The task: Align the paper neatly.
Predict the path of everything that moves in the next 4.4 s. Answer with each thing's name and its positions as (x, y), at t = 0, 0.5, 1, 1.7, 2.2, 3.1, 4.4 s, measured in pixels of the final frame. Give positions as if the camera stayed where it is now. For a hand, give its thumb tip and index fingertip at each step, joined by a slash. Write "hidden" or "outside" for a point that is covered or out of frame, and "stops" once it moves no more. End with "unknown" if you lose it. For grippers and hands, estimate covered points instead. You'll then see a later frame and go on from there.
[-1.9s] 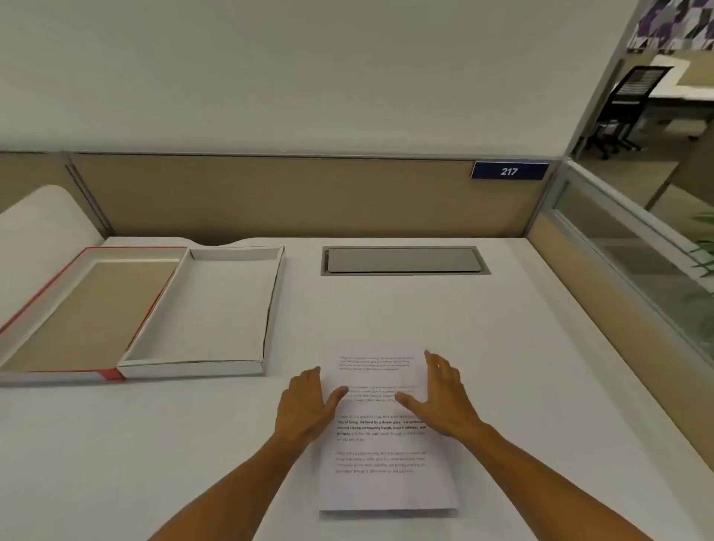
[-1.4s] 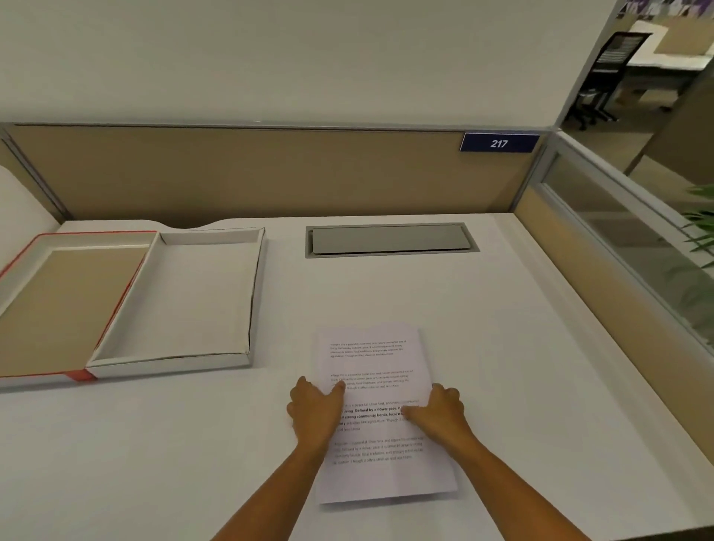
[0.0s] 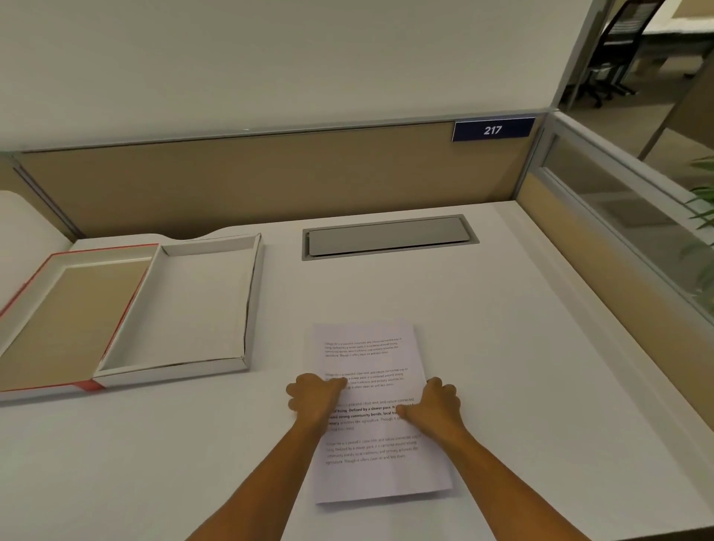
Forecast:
stack of printed paper: (374, 404) (373, 403) (374, 400) (388, 371) (391, 362) (386, 358) (385, 356)
left hand: (348, 378)/(321, 384) (340, 378)/(332, 380) (349, 381)/(342, 375) (354, 364)/(338, 333) (352, 371)/(331, 342) (360, 369)/(336, 338) (353, 373)/(337, 353)
right hand: (391, 406)/(426, 389) (391, 406)/(426, 388) (393, 406)/(427, 387) (428, 348)/(424, 329) (423, 363)/(419, 353) (414, 365)/(419, 351) (413, 369)/(418, 351)

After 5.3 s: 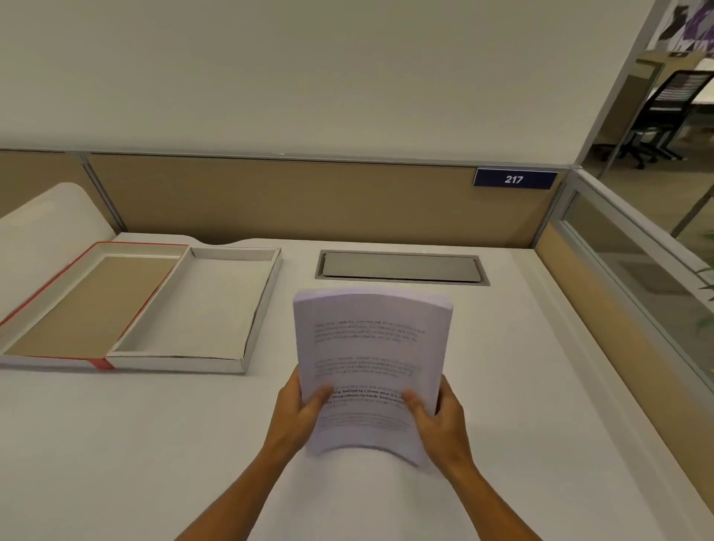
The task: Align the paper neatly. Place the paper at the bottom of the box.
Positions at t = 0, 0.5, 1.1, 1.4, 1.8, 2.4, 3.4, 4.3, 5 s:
stack of printed paper: (370, 375) (364, 393) (284, 355) (212, 311) (185, 275) (189, 283) (198, 291) stops
left hand: (332, 385)/(325, 363) (326, 386)/(319, 380) (249, 345)/(249, 346) (195, 307)/(184, 306) (176, 274)/(170, 275) (175, 288)/(170, 287) (178, 296)/(177, 297) (170, 292)/(166, 294) (171, 344)/(173, 286)
right hand: (404, 391)/(413, 373) (398, 379)/(389, 383) (330, 347)/(317, 348) (262, 312)/(251, 311) (235, 281)/(224, 278) (234, 283)/(233, 286) (240, 296)/(236, 297) (224, 297)/(258, 286) (226, 270)/(237, 255)

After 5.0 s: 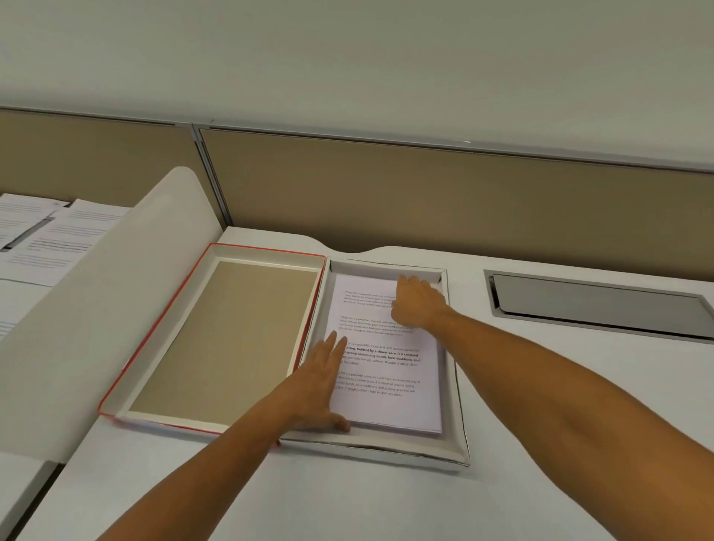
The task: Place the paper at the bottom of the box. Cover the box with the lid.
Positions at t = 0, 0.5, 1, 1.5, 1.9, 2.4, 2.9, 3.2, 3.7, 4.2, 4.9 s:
orange-edged box lid: (224, 337) (224, 337) (224, 337) (224, 337) (224, 337) (224, 337) (236, 338) (238, 338) (225, 321) (249, 303) (336, 308)
left hand: (356, 423)/(344, 335) (349, 417)/(355, 348) (350, 416)/(351, 348) (349, 419)/(352, 346) (332, 372)/(313, 330) (226, 375)/(192, 359) (193, 414)/(135, 426) (187, 420)/(145, 409) (186, 402)/(130, 392) (236, 397)/(174, 370) (290, 407)/(269, 364)
right hand: (397, 307)/(404, 284) (357, 303)/(373, 276) (356, 304)/(374, 275) (356, 302)/(376, 274) (353, 289)/(363, 268) (287, 322)/(293, 288) (239, 390)/(243, 350) (243, 398)/(247, 357) (240, 377)/(248, 333) (231, 314)/(246, 294) (350, 281)/(355, 284)

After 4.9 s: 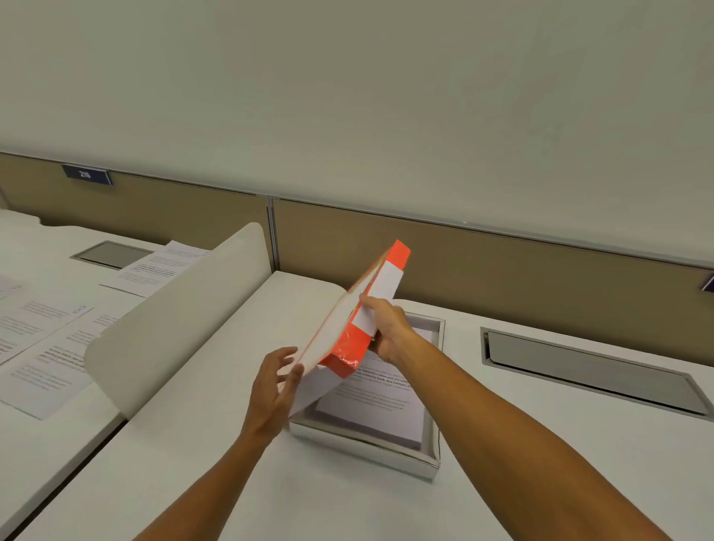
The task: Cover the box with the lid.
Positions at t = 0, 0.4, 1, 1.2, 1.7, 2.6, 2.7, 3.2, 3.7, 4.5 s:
orange-edged box lid: (348, 329) (363, 345) (377, 359) (377, 358) (383, 352) (378, 367) (378, 371) (378, 377) (379, 381) (382, 383)
left hand: (306, 364)/(295, 348) (309, 371)/(301, 384) (325, 377)/(309, 365) (322, 376)/(307, 362) (332, 358)/(321, 346) (320, 384)/(308, 372) (319, 387)/(307, 375) (339, 379)/(316, 345) (367, 363)/(350, 334) (369, 372)/(351, 341)
right hand: (357, 297)/(362, 305) (401, 334)/(408, 337) (429, 381)/(443, 383) (429, 381)/(444, 383) (435, 378)/(440, 385) (428, 398)/(440, 403) (429, 405)/(438, 413) (412, 400)/(442, 372) (393, 369)/(419, 348) (390, 377)/(419, 355)

